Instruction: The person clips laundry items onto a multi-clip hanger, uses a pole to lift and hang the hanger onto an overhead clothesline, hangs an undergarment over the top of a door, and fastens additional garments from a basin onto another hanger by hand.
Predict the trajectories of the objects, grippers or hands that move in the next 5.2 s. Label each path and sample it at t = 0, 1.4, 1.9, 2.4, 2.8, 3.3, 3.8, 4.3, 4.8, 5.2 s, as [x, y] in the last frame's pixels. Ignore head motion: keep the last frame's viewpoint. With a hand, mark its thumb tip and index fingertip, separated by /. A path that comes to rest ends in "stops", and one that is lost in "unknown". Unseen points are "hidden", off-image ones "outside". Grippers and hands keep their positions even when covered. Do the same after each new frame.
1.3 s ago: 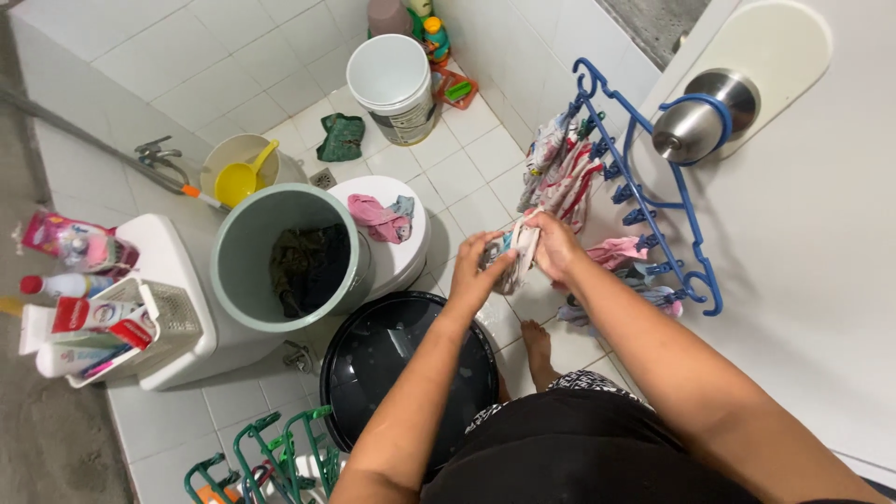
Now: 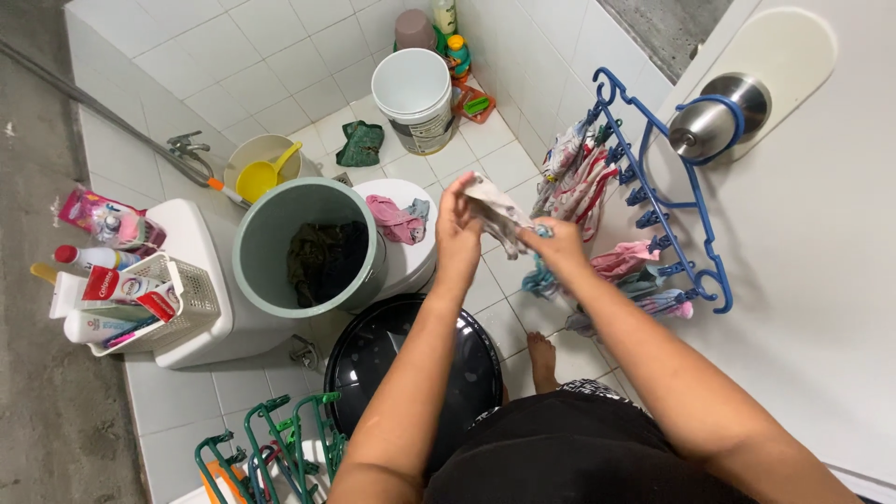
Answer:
white patterned underwear: [497, 213] [558, 241] [584, 232] [587, 228] [597, 219] [603, 215] stops
teal and grey underwear: [542, 273] [560, 293] [574, 279] [577, 275] [583, 265] [582, 260] [573, 290] [532, 255] [512, 245] [493, 250]
left hand: [481, 217]/[470, 173] [578, 200]/[580, 192] [611, 180]/[606, 189] [611, 183]/[612, 179] [615, 185]/[613, 177] [619, 190]/[615, 180] [585, 207]/[582, 196] [517, 245]/[512, 244] [489, 237]/[488, 234] [469, 228]/[463, 212]
right hand: [519, 232]/[520, 236] [572, 247]/[564, 250] [588, 240]/[587, 244] [601, 231]/[594, 229] [615, 221]/[604, 221] [620, 220]/[609, 225] [601, 256]/[594, 254] [548, 249]/[544, 231] [558, 234]/[553, 224] [528, 269]/[524, 263]

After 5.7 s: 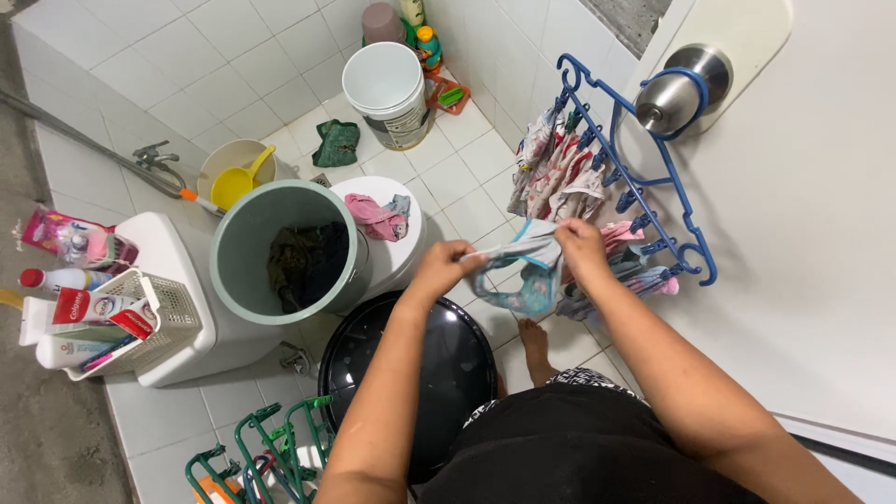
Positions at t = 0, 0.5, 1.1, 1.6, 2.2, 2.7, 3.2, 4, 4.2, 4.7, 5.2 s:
teal and grey underwear: [521, 269] [523, 243] [553, 263] [555, 242] [563, 235] [563, 241] [592, 221] stops
pale blue printed underwear: [398, 206] [398, 206] [398, 206] [398, 206] [398, 206] [398, 206] [398, 206] [398, 206] [398, 206] [423, 192] [442, 217]
bright pink underwear: [372, 217] [372, 217] [372, 217] [372, 217] [372, 217] [372, 217] [372, 217] [372, 217] [373, 216] [411, 205] [423, 234]
left hand: [488, 257]/[479, 260] [527, 236]/[531, 217] [582, 188]/[583, 178] [607, 186]/[610, 174] [605, 189]/[601, 174] [608, 187]/[607, 165] [471, 249]/[468, 237] [405, 230]/[382, 217] [412, 229]/[390, 213] [419, 203]/[401, 198] [436, 233]/[422, 221]
right hand: [557, 231]/[555, 233] [558, 230]/[548, 233] [568, 235]/[563, 227] [590, 229]/[592, 211] [592, 232]/[604, 208] [591, 230]/[607, 204] [534, 265]/[535, 251] [428, 224]/[424, 225] [433, 224]/[430, 225] [434, 218]/[425, 174] [431, 210]/[434, 209]

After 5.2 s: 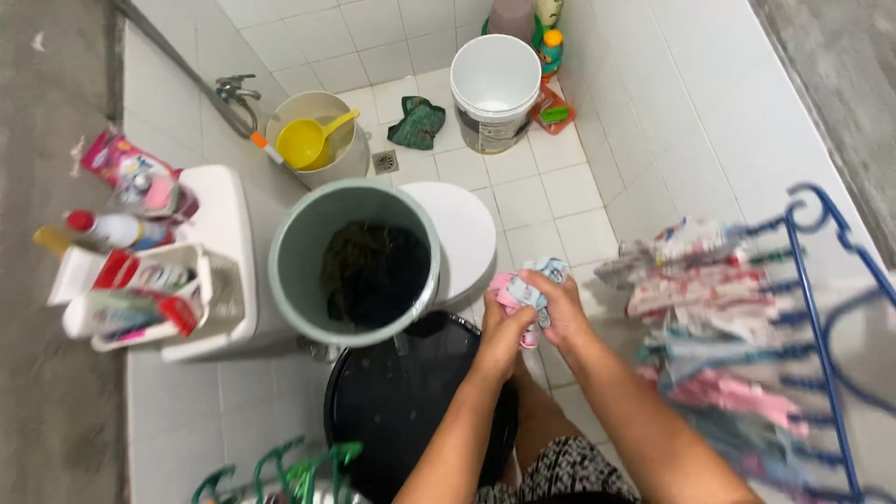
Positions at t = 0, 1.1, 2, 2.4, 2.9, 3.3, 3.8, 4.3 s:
pale blue printed underwear: [535, 284] [588, 367] [630, 400] [561, 377] [551, 345] [527, 358] [530, 361] [576, 395]
bright pink underwear: [507, 294] hidden [635, 352] [619, 421] [598, 435] [642, 415] [614, 410] [654, 421]
left hand: [529, 309]/[512, 282] [610, 425]/[600, 426] [629, 413]/[619, 397] [547, 336]/[546, 323] [553, 372]/[538, 309] [466, 350]/[464, 321] [474, 360]/[480, 350] [549, 395]/[549, 387]
right hand: [527, 273]/[526, 269] [585, 361]/[584, 388] [644, 347]/[618, 356] [624, 370]/[619, 365] [562, 405]/[565, 378] [604, 391]/[615, 376] [584, 382]/[585, 366] [624, 385]/[615, 374]

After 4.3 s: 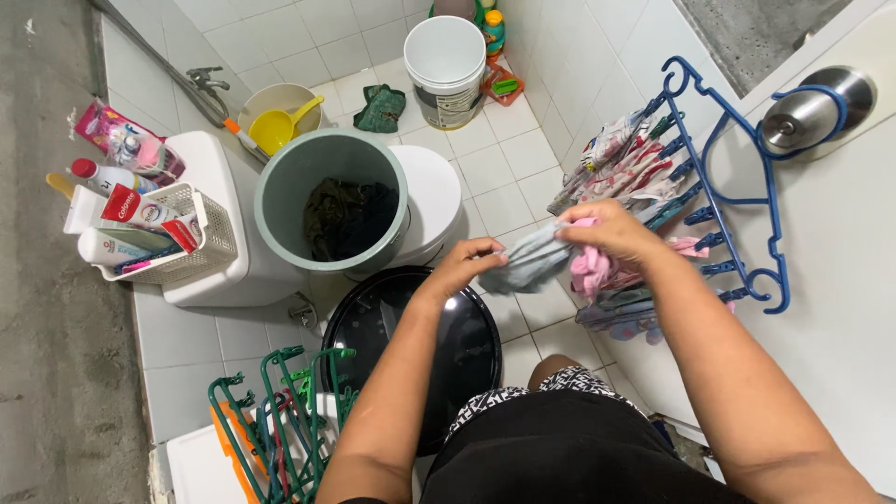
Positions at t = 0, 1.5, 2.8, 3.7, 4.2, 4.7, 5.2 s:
pale blue printed underwear: [528, 262] [563, 215] [695, 219] [704, 225] [721, 219] stops
bright pink underwear: [589, 266] [618, 264] [632, 275] [645, 271] [586, 235] [557, 238] [570, 232]
left hand: [504, 261]/[506, 260] [468, 245]/[478, 231] [682, 224]/[679, 213] [684, 223]/[689, 203] [579, 232]/[571, 214] [554, 229]/[569, 206] [543, 204]/[553, 191]
right hand: [560, 237]/[554, 234] [587, 232]/[589, 221] [669, 249]/[662, 253] [671, 246]/[665, 243] [614, 245]/[614, 225] [581, 253]/[582, 206] [575, 255]/[566, 250]

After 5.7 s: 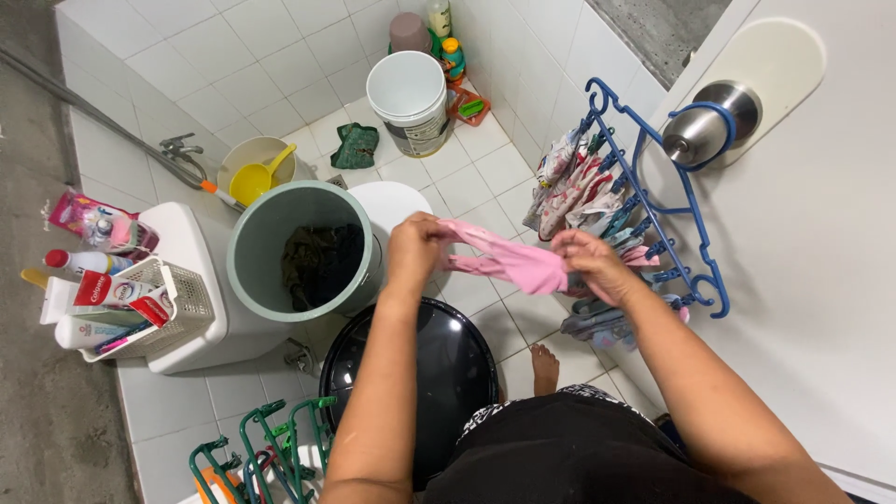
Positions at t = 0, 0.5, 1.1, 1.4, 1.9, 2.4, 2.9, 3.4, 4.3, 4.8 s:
bright pink underwear: [511, 260] [487, 264] [500, 273] [495, 295] [552, 327] [544, 311] [595, 310] [607, 289] [613, 282] [615, 276]
light pink underwear: [637, 258] [637, 258] [637, 258] [637, 258] [637, 258] [637, 258] [637, 258] [633, 279] [628, 311] [591, 369]
left hand: [440, 235]/[449, 226] [442, 285]/[424, 252] [459, 281]/[439, 251] [447, 282]/[429, 268] [531, 296]/[535, 306] [540, 304]/[544, 294] [642, 254]/[649, 240] [651, 252]/[659, 245] [648, 253]/[650, 236] [677, 303]/[692, 280]
right hand: [563, 266]/[554, 245] [545, 247]/[536, 238] [555, 289]/[542, 263] [538, 331]/[547, 321] [540, 302]/[546, 292] [563, 307]/[561, 299] [616, 284]/[625, 264] [633, 279]/[635, 275] [632, 306]/[632, 303] [599, 320]/[601, 311]

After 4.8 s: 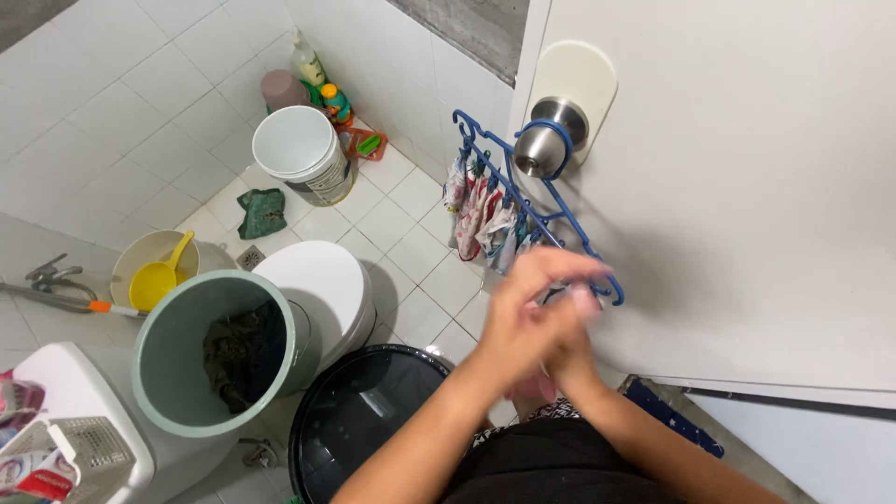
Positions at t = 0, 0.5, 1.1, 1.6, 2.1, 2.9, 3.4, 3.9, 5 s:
bright pink underwear: [535, 280] [535, 274] [535, 274] [535, 274] [535, 274] [535, 274] [535, 274] [547, 281] [530, 333]
light pink underwear: [532, 385] [436, 343] [264, 398] [233, 365] [191, 393] [267, 392] [273, 376] [278, 398] [278, 398]
blue multi-clip hanger: [536, 206] [536, 206] [536, 206] [536, 206] [536, 206] [536, 206] [532, 184] [553, 193] [453, 280]
right hand: [531, 328]/[531, 319] [458, 327]/[452, 321] [294, 358]/[278, 358] [333, 318]/[317, 307] [382, 333]/[368, 324] [422, 324]/[408, 316] [574, 225]/[598, 202] [607, 220]/[611, 218] [542, 286]/[542, 275]

